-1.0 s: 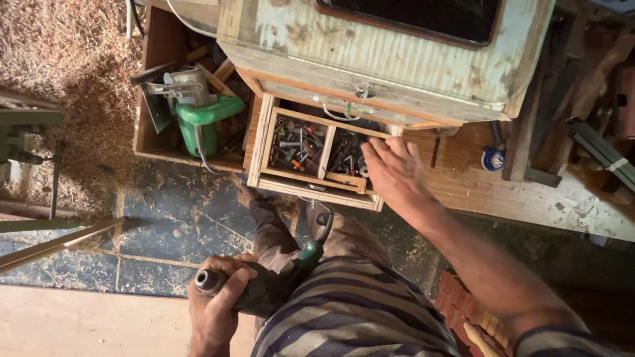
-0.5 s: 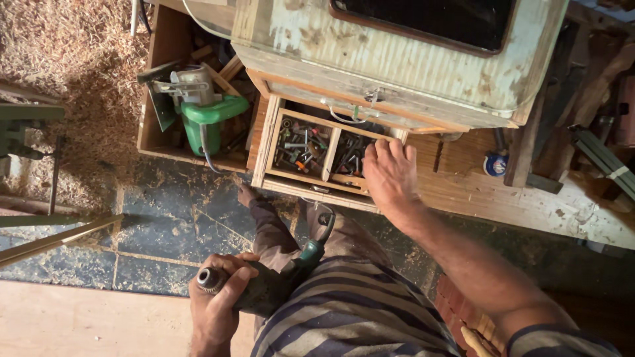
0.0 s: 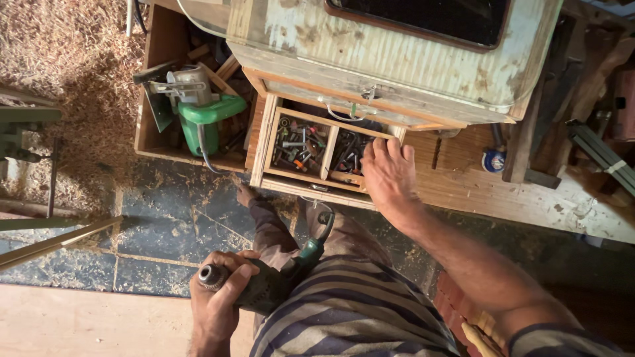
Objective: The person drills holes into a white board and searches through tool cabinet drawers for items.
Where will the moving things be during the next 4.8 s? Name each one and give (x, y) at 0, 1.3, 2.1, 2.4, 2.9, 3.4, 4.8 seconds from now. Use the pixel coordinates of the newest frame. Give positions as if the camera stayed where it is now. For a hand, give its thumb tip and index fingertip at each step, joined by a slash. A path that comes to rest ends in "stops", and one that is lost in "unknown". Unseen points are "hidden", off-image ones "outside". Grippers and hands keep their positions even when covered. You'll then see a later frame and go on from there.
right hand: (371, 166)/(373, 145) (379, 184)/(370, 164) (382, 173)/(378, 162) (377, 173)/(377, 160) (369, 178)/(356, 172) (354, 178)/(337, 170) (356, 181)/(347, 177)

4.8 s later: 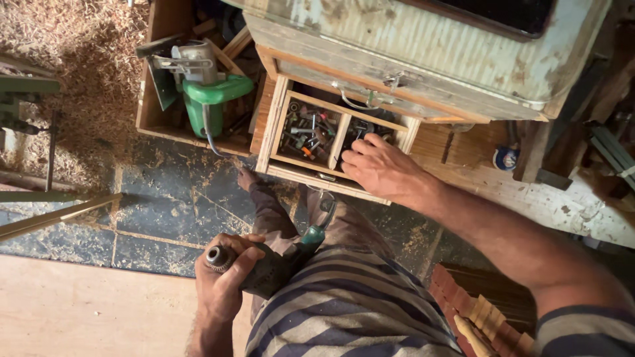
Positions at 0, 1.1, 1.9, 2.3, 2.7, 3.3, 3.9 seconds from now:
right hand: (359, 172)/(350, 167) (375, 171)/(372, 169) (378, 173)/(366, 161) (374, 173)/(364, 164) (373, 175)/(366, 166) (369, 168)/(369, 149) (336, 158)/(330, 151)

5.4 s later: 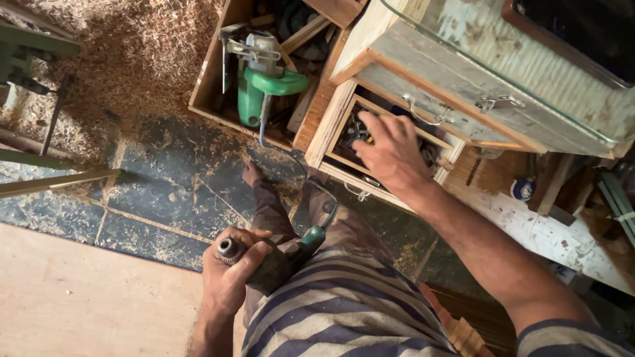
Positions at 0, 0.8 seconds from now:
right hand: (360, 155)/(361, 146) (374, 154)/(370, 149)

